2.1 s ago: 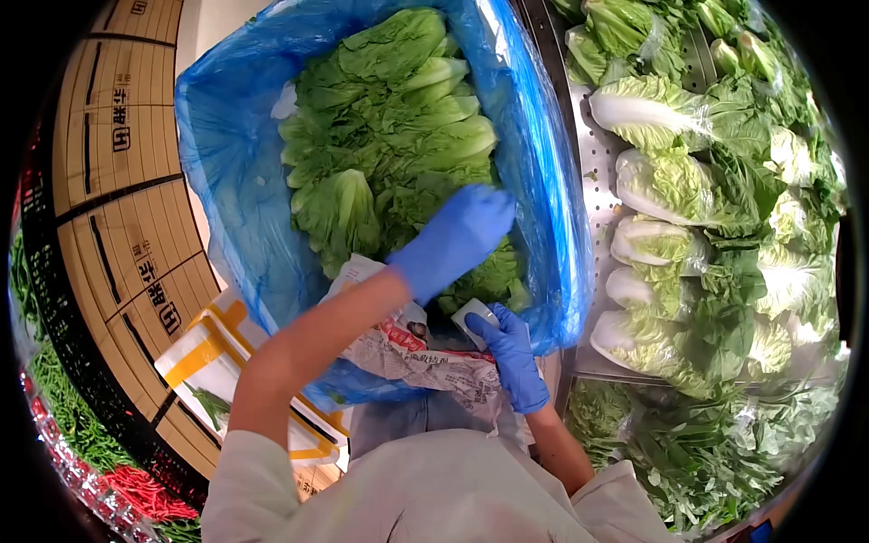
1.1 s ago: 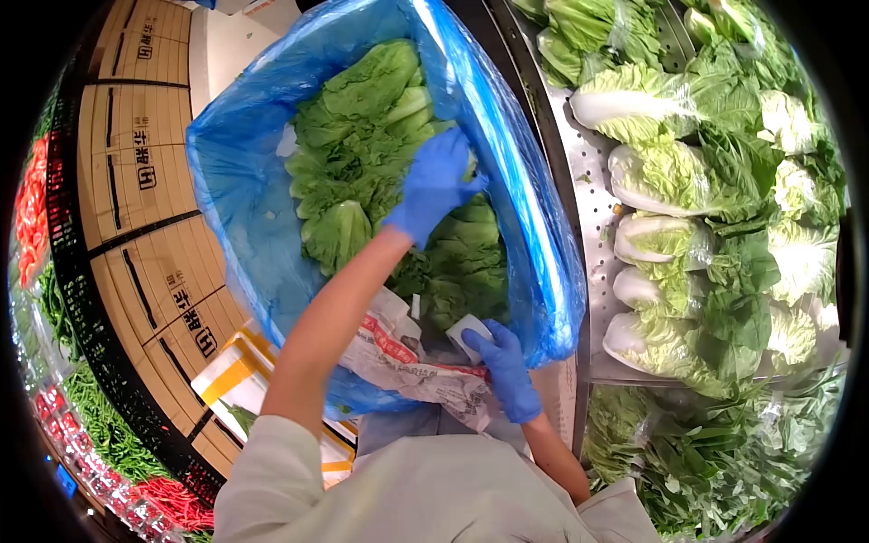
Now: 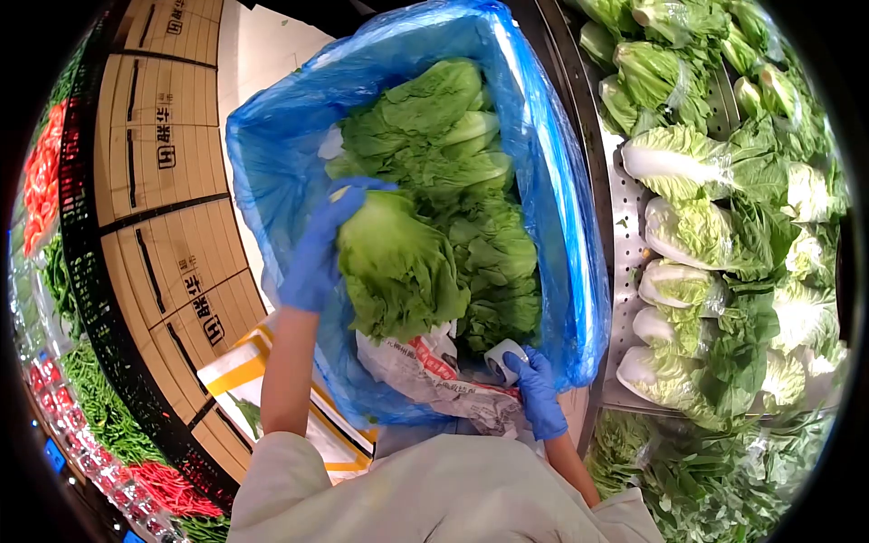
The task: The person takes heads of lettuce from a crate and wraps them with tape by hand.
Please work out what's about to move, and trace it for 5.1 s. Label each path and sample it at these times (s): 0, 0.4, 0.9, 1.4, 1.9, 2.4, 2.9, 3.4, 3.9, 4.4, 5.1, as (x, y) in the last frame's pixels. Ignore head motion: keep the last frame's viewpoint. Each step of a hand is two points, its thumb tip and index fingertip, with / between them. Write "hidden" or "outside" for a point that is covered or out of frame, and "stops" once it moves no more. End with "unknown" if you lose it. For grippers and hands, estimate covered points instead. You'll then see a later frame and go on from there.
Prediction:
roll of clear tape: (505, 360) (506, 360) (509, 360) (510, 361) (514, 364) (499, 405) (547, 438) (591, 388) (545, 362) (551, 357) (521, 318)
head of green lettuce: (396, 265) (455, 307) (490, 309) stops
head of green lettuce: (425, 102) (425, 102) (422, 104) (421, 102) (343, 195) (441, 352) (462, 385) (291, 317) (350, 292) (419, 377) (471, 310)
left hand: (358, 201)/(370, 185) (505, 275)/(505, 263) (474, 102)/(445, 79) (473, 96)/(442, 64) (290, 201)/(268, 156) (392, 346)/(406, 292) (443, 471)/(449, 369) (290, 349)/(262, 314) (325, 328)/(318, 292) (369, 374)/(405, 333) (473, 332)/(451, 274)
right hand: (508, 357)/(507, 349) (510, 357)/(508, 351) (513, 355)/(511, 349) (516, 355)/(513, 347) (521, 357)/(518, 347) (540, 417)/(518, 364) (573, 466)/(568, 395) (617, 378)/(607, 364) (566, 342)/(549, 332) (580, 368)/(569, 347) (514, 311)/(523, 303)

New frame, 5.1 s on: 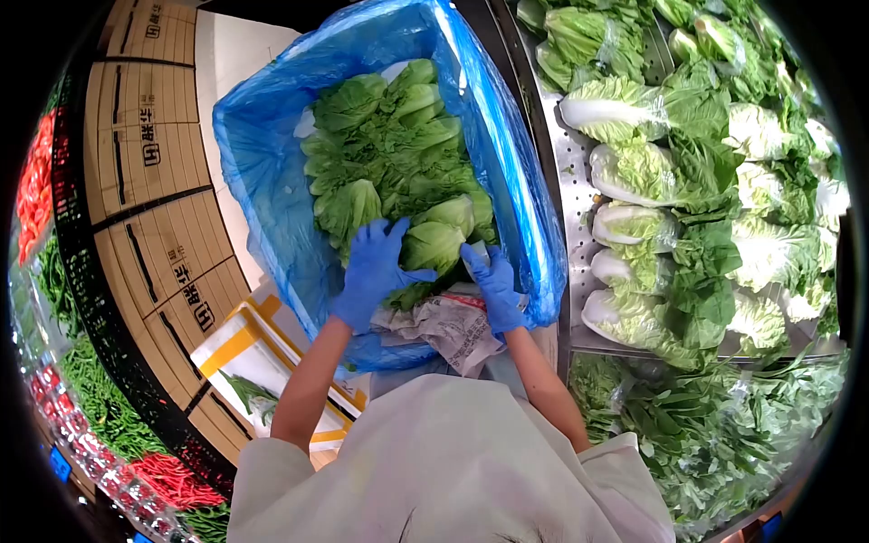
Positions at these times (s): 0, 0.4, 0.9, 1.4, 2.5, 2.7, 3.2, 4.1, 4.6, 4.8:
roll of clear tape: (475, 258) (478, 250) (482, 241) (475, 235) (491, 219) (500, 217) (538, 223) (550, 242) (556, 254) (545, 223)
head of green lettuce: (452, 221) (452, 221) hidden hidden (474, 285) (489, 299) (530, 302) (556, 322) (500, 284) (493, 273)
head of green lettuce: (429, 252) (433, 231) (444, 245) (441, 245) (391, 298) (418, 344) (447, 353) (473, 338) (427, 282) (421, 260)
left hand: (429, 268)/(406, 217) (449, 249)/(410, 203) (449, 270)/(436, 202) (441, 272)/(430, 208) (356, 269)/(375, 221) (404, 404)/(426, 254) (423, 414)/(425, 243) (477, 476)/(438, 334) (417, 321)/(376, 241) (406, 309)/(403, 261)
right hand: (466, 249)/(479, 247) (482, 234)/(480, 242) (474, 233)/(481, 234) (469, 232)/(478, 233) (494, 232)/(482, 217) (514, 241)/(502, 225) (546, 248)/(529, 226) (521, 250)/(512, 218) (538, 273)/(542, 237) (521, 241)/(539, 215)

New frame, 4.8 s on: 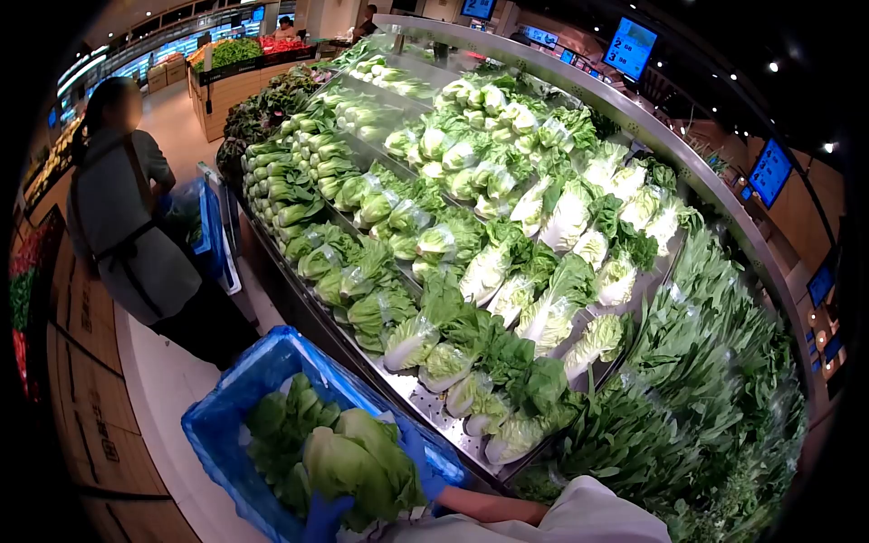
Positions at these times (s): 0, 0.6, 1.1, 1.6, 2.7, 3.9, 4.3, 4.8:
roll of clear tape: (388, 422) (380, 416) (369, 409) (373, 402) (416, 440) (378, 455) (382, 456) (396, 481)
head of green lettuce: (382, 459) (355, 491) (383, 490) (402, 494) (350, 446) (332, 437) stops
head of green lettuce: (344, 470) (296, 483) (326, 489) (340, 504) (316, 460) (309, 444) stops
left hand: (348, 494)/(337, 477) (327, 488)/(321, 472) (337, 474)/(334, 455) (323, 484)/(326, 462) (330, 436)/(311, 410) (376, 472)/(355, 443) (374, 463)/(360, 449) (373, 481)/(375, 476)
right hand: (381, 436)/(385, 421) (382, 412)/(376, 413) (379, 414)/(373, 409) (385, 410)/(376, 401) (423, 439)/(418, 436) (402, 484)/(392, 456) (400, 481)/(390, 466) (401, 495)/(395, 475)

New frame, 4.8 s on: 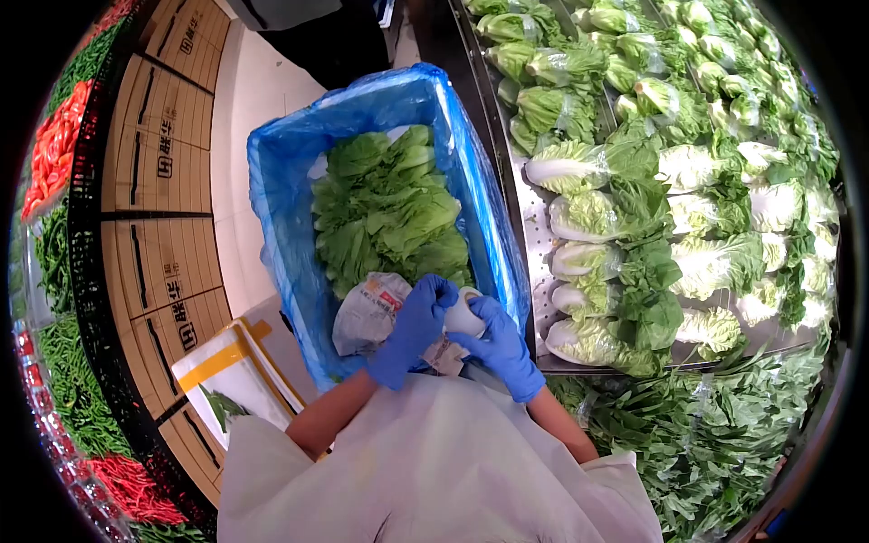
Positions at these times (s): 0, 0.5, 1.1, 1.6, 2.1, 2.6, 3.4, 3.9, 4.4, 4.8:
roll of clear tape: (464, 314) (474, 300) (469, 302) (453, 274) (436, 244) (438, 244) (418, 239) (431, 245) (430, 241) (463, 302)
head of green lettuce: (424, 225) (424, 225) (424, 225) (424, 225) (437, 216) (433, 214) (423, 204) (397, 211) (388, 222) (413, 262)
head of green lettuce: (394, 221) (394, 221) (394, 221) (394, 221) (412, 197) (402, 196) (396, 194) (383, 205) (355, 198) (370, 228)
left hand: (439, 295)/(445, 292) (430, 262)/(434, 256) (445, 288)/(443, 282) (433, 240)/(431, 233) (418, 216)/(428, 209) (417, 243)/(423, 208) (398, 227)/(419, 191) (387, 226)/(384, 180) (344, 216)/(349, 208) (344, 251)/(358, 247)
right hand: (458, 334)/(469, 307) (470, 313)/(475, 302) (456, 322)/(471, 302) (449, 271)/(453, 268) (429, 232)/(435, 240) (431, 232)/(436, 242) (416, 222)/(415, 233) (415, 236)/(429, 246) (415, 242)/(431, 240) (476, 315)/(471, 309)

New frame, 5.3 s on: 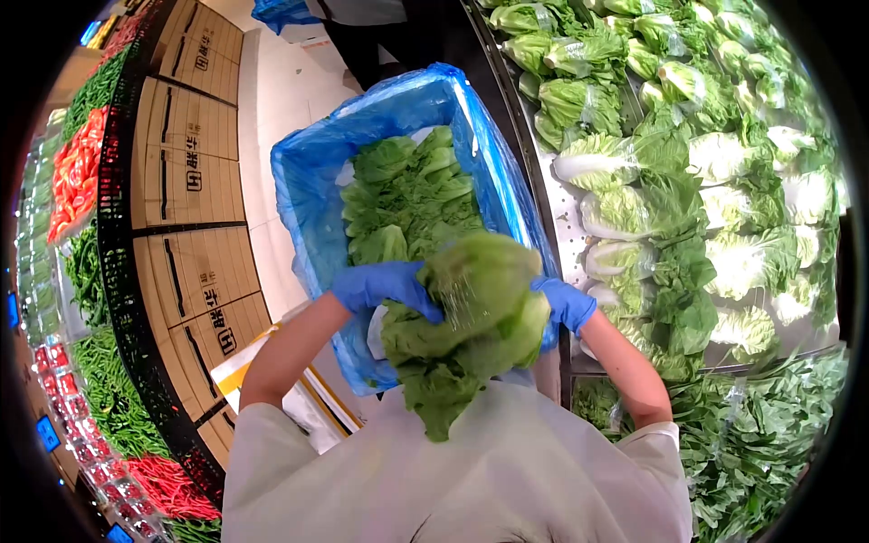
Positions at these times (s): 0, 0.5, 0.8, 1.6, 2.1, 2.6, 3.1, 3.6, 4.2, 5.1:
roll of clear tape: (494, 283) (499, 241) (495, 246) (501, 384) (496, 324) (489, 264) (516, 370) (497, 354) (472, 335) (482, 308)
head of green lettuce: (496, 342) (477, 367) (470, 364) (458, 335) (473, 368) (474, 398) (473, 329) (477, 387) (450, 368) (454, 406)
head of green lettuce: (462, 299) (485, 331) (475, 332) (404, 301) (437, 324) (474, 359) (425, 297) (445, 345) (436, 324) (471, 376)
left hand: (433, 307)/(459, 281) (473, 369)/(509, 285) (448, 365)/(457, 277) (380, 320)/(397, 280) (409, 334)/(434, 298) (465, 375)/(494, 331) (406, 313)/(423, 272) (417, 354)/(446, 304) (444, 323)/(449, 269) (432, 398)/(464, 323)
right hand: (505, 300)/(485, 276) (515, 250)/(489, 238) (510, 261)/(483, 238) (491, 414)/(495, 374) (498, 375)/(489, 335) (502, 281)/(474, 264) (509, 404)/(503, 361) (499, 352)/(488, 318) (476, 388)/(465, 329) (512, 351)/(481, 315)

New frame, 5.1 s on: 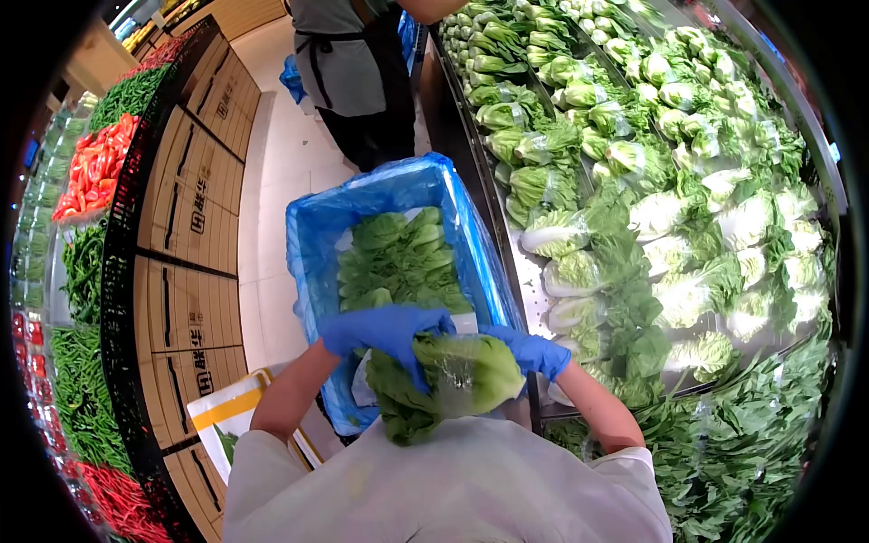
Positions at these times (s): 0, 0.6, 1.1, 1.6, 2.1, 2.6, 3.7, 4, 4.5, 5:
roll of clear tape: (462, 326) (478, 306) (448, 313) (451, 322) (456, 320) (448, 327) (492, 358) (490, 354) (493, 358) (495, 362)
head of green lettuce: (441, 395) (439, 331) (442, 340) (435, 340) hidden hidden (427, 315) (422, 322) (412, 335) (420, 345)
head of green lettuce: (455, 369) (435, 298) (428, 317) (430, 313) (439, 310) (434, 311) (407, 309) (408, 309) (407, 314) (414, 323)
left hand: (424, 387)/(449, 334) (445, 330)/(427, 272) (427, 328)/(412, 305) (438, 319)/(423, 293) (445, 320)/(450, 301) (450, 323)/(450, 307) (406, 304)/(392, 297) (417, 300)/(398, 293) (436, 312)/(434, 300) (438, 326)/(425, 301)
right hand: (485, 356)/(461, 334) (478, 323)/(469, 301) (447, 320)/(446, 311) (449, 325)/(447, 315) (448, 319)/(451, 311) (442, 328)/(441, 319) (495, 352)/(495, 349) (493, 350)/(492, 344) (498, 350)/(494, 347) (496, 354)/(491, 352)

